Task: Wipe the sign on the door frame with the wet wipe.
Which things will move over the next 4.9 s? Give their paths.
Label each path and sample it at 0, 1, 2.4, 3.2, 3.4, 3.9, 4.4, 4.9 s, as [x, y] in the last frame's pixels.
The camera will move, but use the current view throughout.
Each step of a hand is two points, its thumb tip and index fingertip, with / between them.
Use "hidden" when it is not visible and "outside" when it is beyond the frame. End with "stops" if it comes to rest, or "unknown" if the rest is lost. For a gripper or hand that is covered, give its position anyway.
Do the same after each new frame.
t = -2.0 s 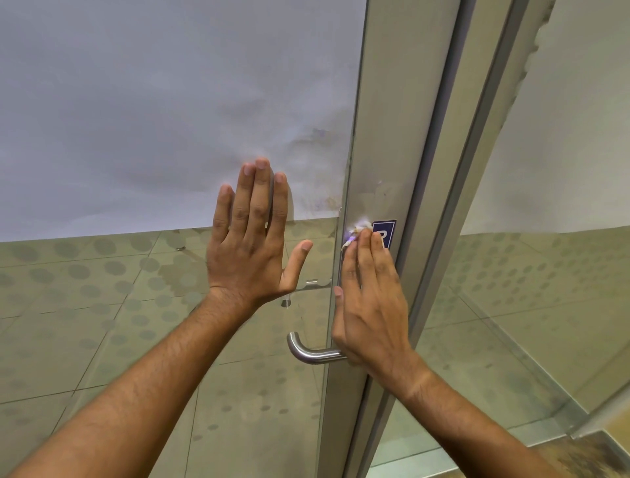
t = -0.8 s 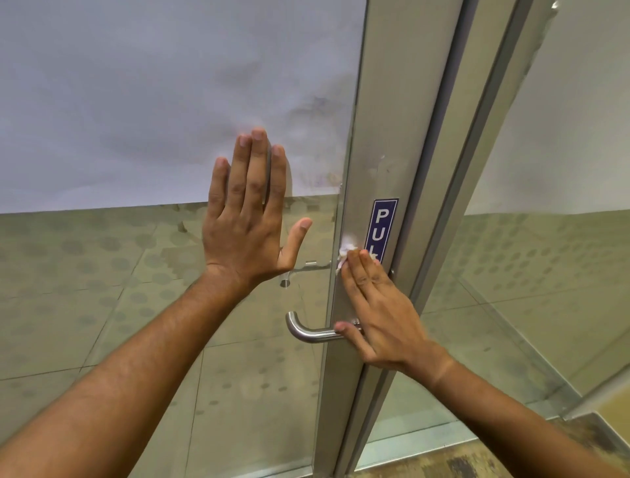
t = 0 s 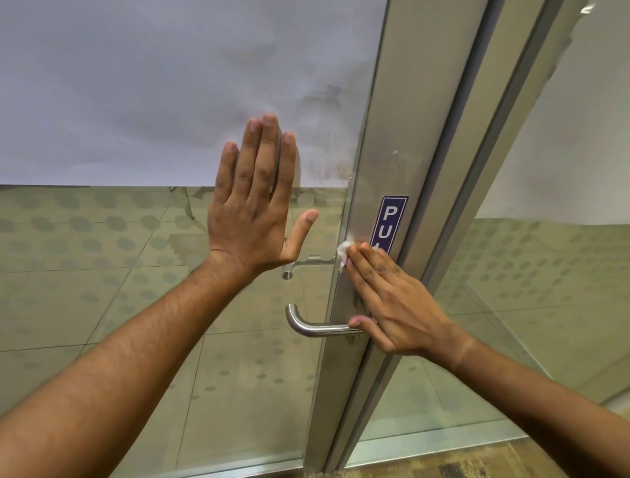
crumpled white wet wipe: [345, 252] [358, 250] [364, 206] [359, 208] [361, 189] [350, 275] [387, 283] [357, 284]
left hand: [309, 198]/[276, 128] [308, 199]/[276, 128] [310, 198]/[277, 126] [310, 198]/[277, 126] [311, 198]/[277, 127] [309, 199]/[278, 127] [310, 198]/[278, 127] [312, 235]/[286, 170]
right hand: [349, 315]/[351, 257] [351, 293]/[365, 241] [340, 256]/[371, 207] [341, 250]/[361, 205] [370, 236]/[362, 198] [375, 292]/[353, 267] [410, 314]/[406, 275] [347, 313]/[362, 275]

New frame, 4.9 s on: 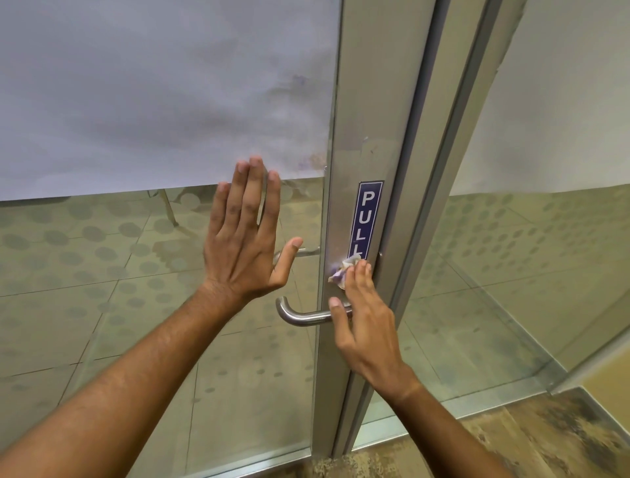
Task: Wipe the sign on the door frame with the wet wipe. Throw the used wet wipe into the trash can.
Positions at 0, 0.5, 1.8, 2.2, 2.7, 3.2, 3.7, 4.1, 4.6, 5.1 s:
crumpled white wet wipe: [345, 271] [361, 298] [357, 337] [351, 282] [309, 309] [276, 305] [158, 350] outside outside outside
left hand: [295, 227]/[263, 165] [304, 237]/[269, 177] [305, 240]/[270, 180] [304, 238]/[267, 178] [301, 238]/[269, 179] [259, 281]/[227, 218] [134, 402]/[69, 347] outside outside outside
right hand: [337, 300]/[348, 262] [359, 293]/[355, 286] [362, 313]/[363, 302] [355, 299]/[353, 281] [326, 353]/[310, 305] [304, 330]/[279, 306] [216, 365]/[171, 347] [9, 470]/outside outside outside

